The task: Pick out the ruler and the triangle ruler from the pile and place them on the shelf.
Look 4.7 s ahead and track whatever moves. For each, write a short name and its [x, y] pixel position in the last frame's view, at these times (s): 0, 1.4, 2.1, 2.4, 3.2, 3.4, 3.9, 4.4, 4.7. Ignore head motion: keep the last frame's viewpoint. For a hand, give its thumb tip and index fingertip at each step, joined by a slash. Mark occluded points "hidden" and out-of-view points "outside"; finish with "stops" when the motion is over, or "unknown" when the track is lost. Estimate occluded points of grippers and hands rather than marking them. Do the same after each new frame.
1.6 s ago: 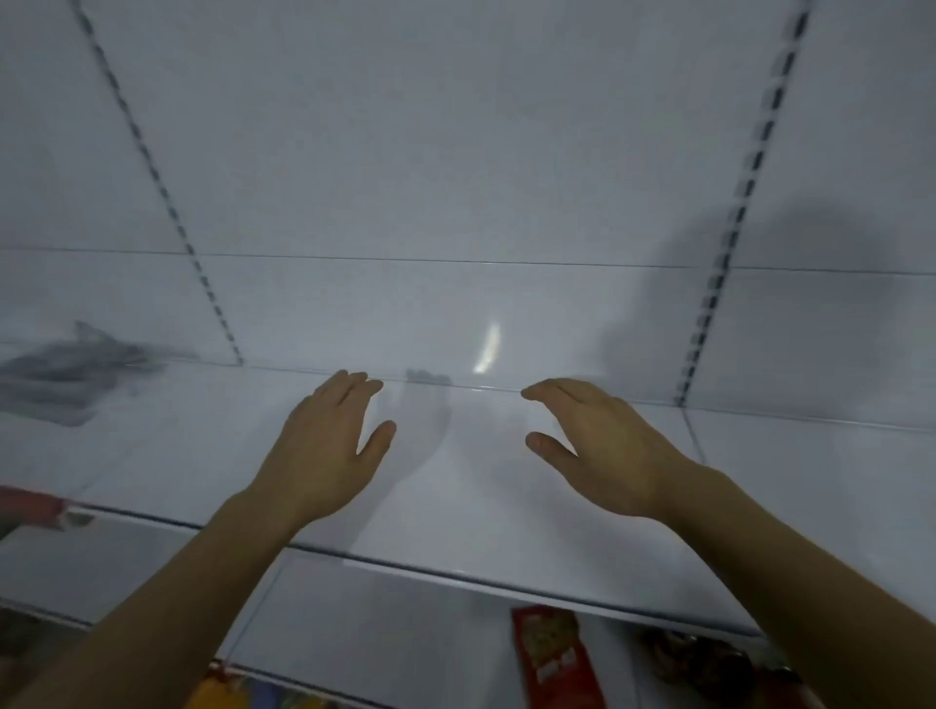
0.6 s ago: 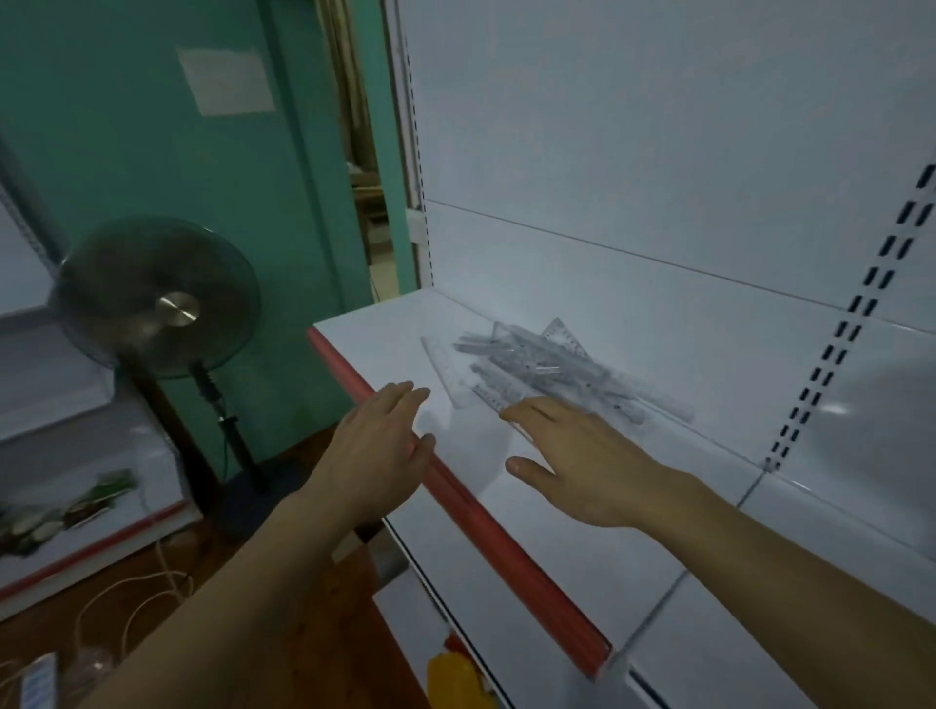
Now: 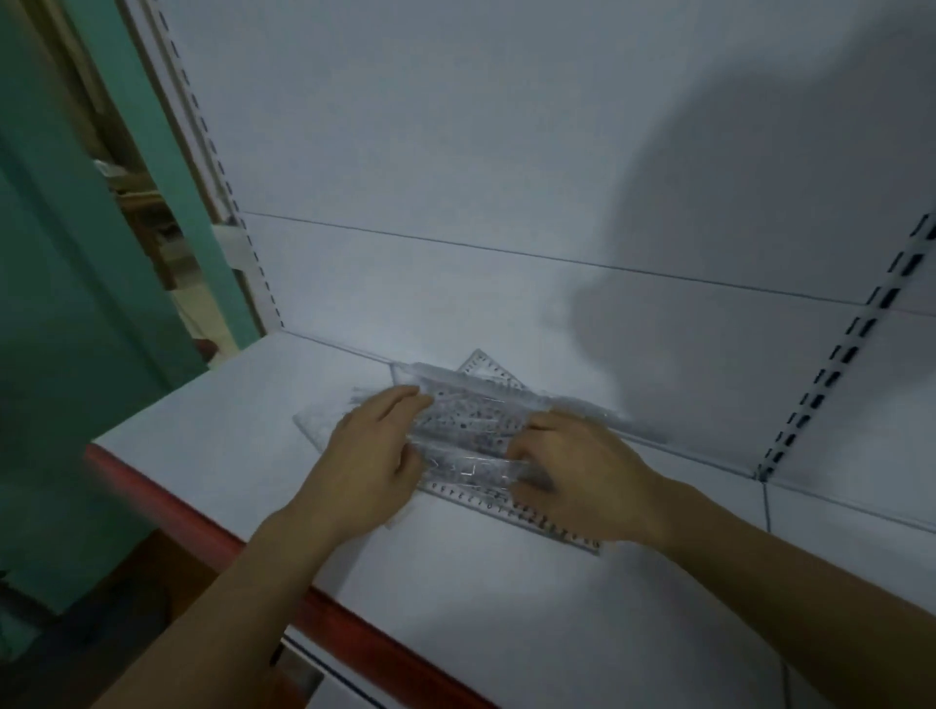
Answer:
clear stencil ruler: hidden [444, 367] [548, 415] outside hidden outside outside hidden hidden
clear triangle ruler with faint markings: hidden hidden [629, 475] outside hidden hidden outside hidden hidden
left hand: [414, 447]/[427, 400] [393, 385]/[413, 369] [484, 436]/[505, 397] [834, 677]/[865, 606] outside outside outside unknown
right hand: [515, 483]/[520, 472] [478, 432]/[478, 421] [649, 513]/[700, 437] outside unknown

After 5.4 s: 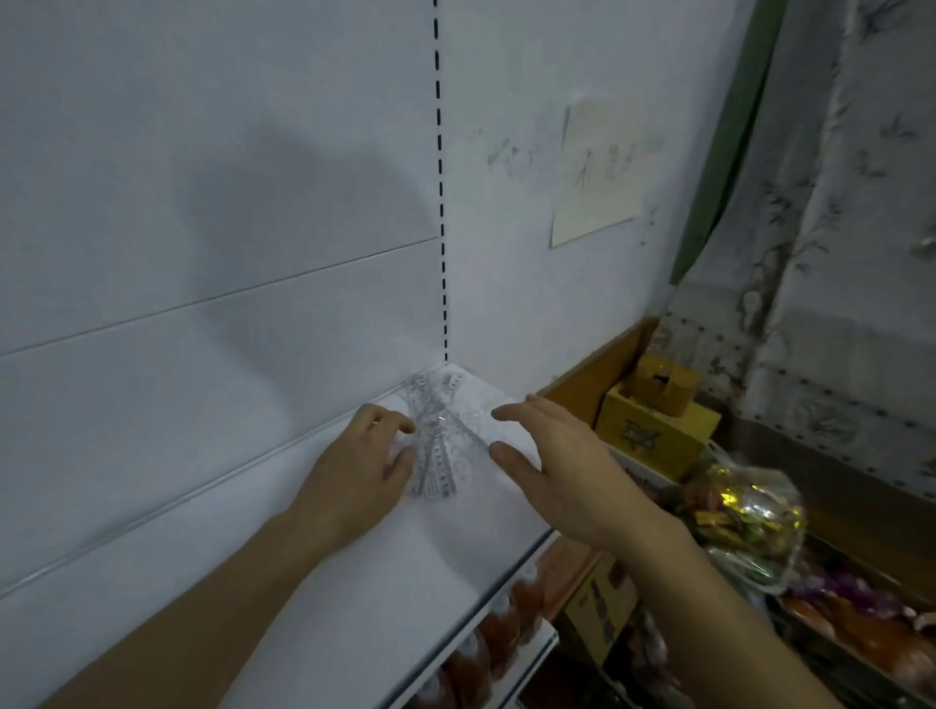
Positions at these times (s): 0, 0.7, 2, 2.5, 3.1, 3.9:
left hand: [409, 449]/[414, 434] [192, 603]/[190, 557] unknown
right hand: [492, 442]/[491, 408] [392, 559]/[374, 501] unknown

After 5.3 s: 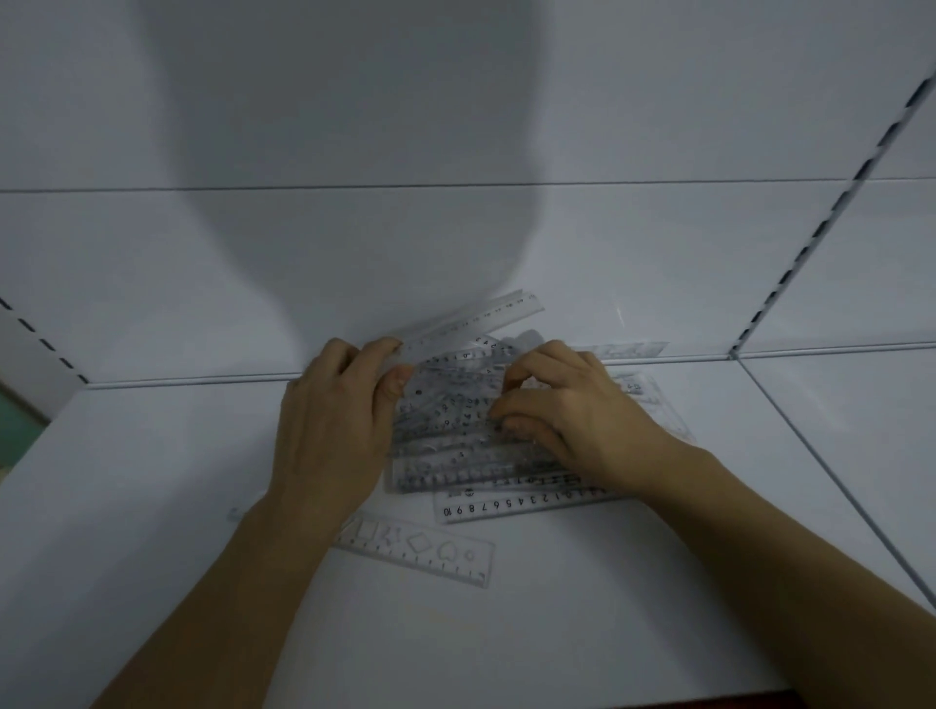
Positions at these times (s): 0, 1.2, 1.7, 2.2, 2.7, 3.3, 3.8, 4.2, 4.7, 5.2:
clear straight ruler: [462, 326] [754, 286] outside outside outside outside outside outside hidden hidden
clear triangle ruler with bold black numbers: hidden [862, 370] outside outside outside hidden hidden hidden hidden hidden
left hand: [397, 360]/[394, 345] [659, 369]/[691, 293] outside outside outside outside outside outside outside outside
right hand: [503, 422]/[494, 414] [927, 432]/[910, 361] outside outside outside outside outside outside outside outside

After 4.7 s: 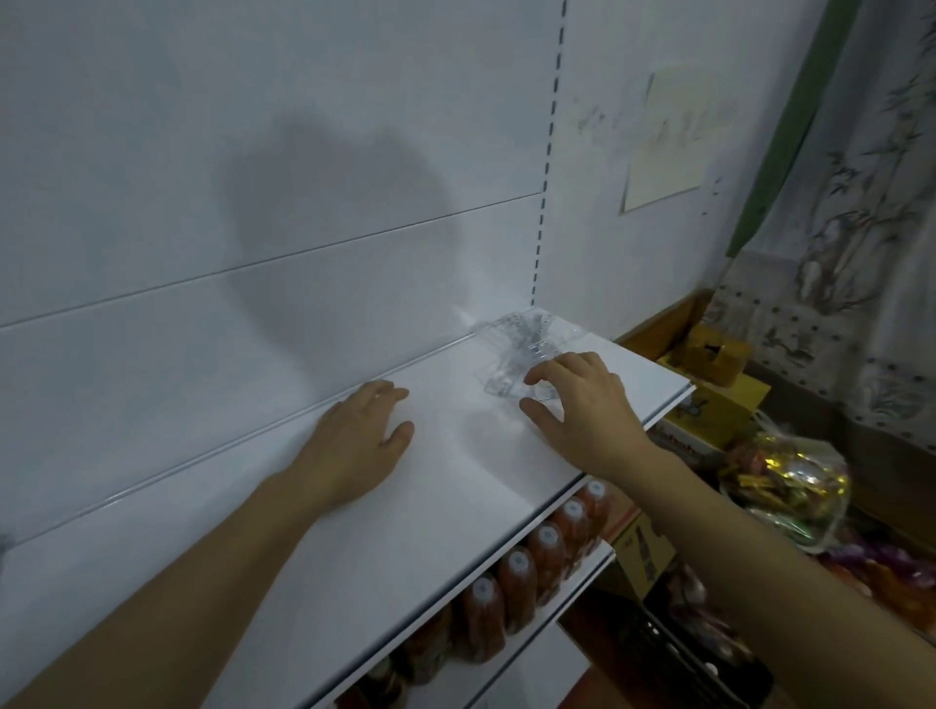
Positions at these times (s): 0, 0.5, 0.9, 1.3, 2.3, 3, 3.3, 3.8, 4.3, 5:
left hand: [409, 421]/[402, 391] outside unknown
right hand: [522, 399]/[527, 382] outside unknown

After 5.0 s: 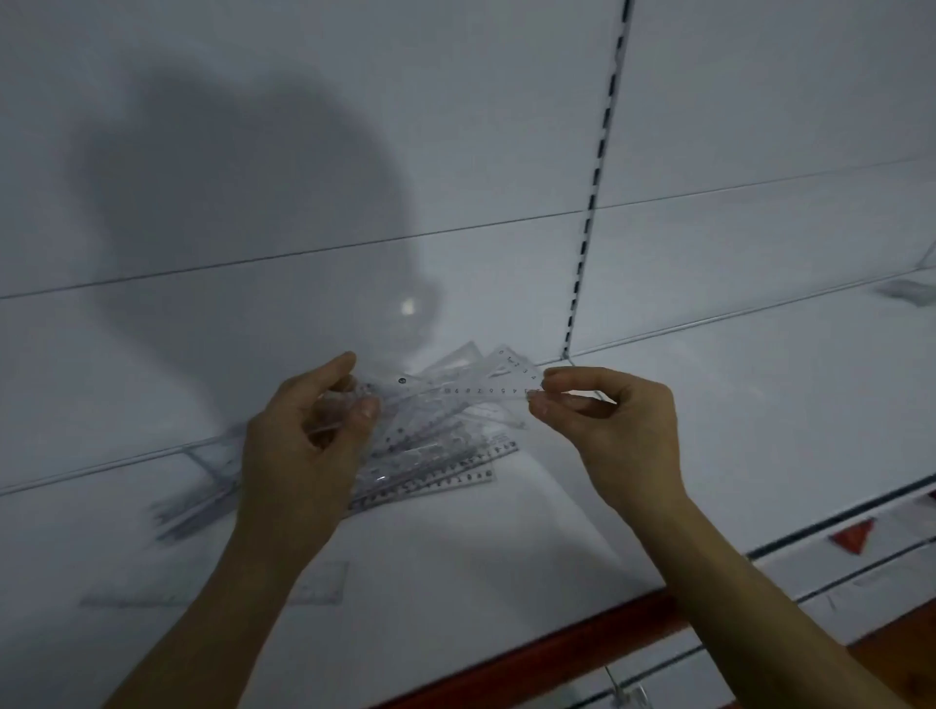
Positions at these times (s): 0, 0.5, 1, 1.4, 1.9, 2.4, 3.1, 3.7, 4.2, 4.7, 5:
clear triangle ruler with small hole: [398, 389] [816, 367] outside outside [914, 273] hidden hidden hidden hidden hidden hidden
clear triangle ruler with small numbers: [494, 379] outside outside outside outside hidden hidden hidden hidden hidden hidden
thin clear straight ruler: hidden hidden hidden hidden hidden hidden hidden hidden [424, 424] [433, 394] [450, 364]
clear ruler with cut-out shapes: hidden hidden hidden hidden hidden hidden hidden hidden hidden [454, 398] [482, 376]
left hand: [368, 399]/[354, 350] [773, 371]/[786, 327] outside [900, 268]/[919, 258] [886, 264]/[887, 252] outside/[868, 305] [604, 549]/[528, 497] [356, 524]/[356, 478] [384, 468]/[385, 445] [374, 440]/[384, 420] [395, 435]/[404, 403]
right hand: [535, 401]/[546, 389] outside outside outside outside outside [722, 450]/[662, 398] [469, 443]/[454, 424] [478, 405]/[468, 390] [481, 380]/[481, 381] [553, 346]/[548, 349]

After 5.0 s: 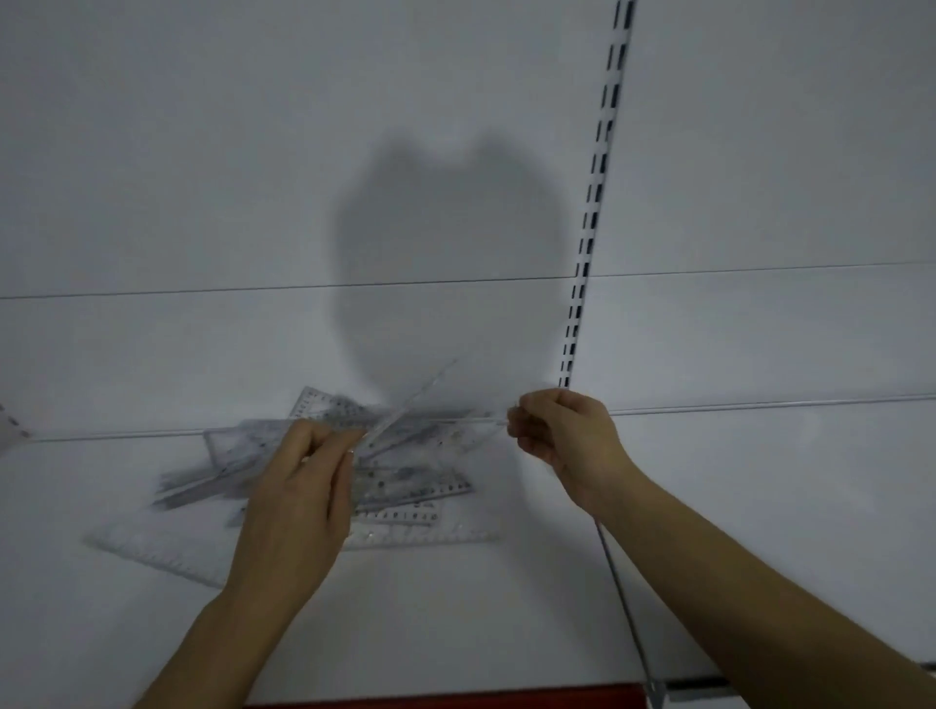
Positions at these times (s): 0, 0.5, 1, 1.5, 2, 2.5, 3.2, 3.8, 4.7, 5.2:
thin clear straight ruler: [409, 405] [764, 415] outside outside outside outside hidden hidden hidden hidden
clear ruler with cut-out shapes: [446, 421] [872, 456] outside outside outside outside hidden hidden hidden hidden
left hand: [340, 460]/[357, 433] [705, 457]/[723, 408] outside outside outside outside outside outside outside outside
right hand: [523, 405]/[517, 408] outside outside outside outside outside outside outside outside outside/[564, 631]

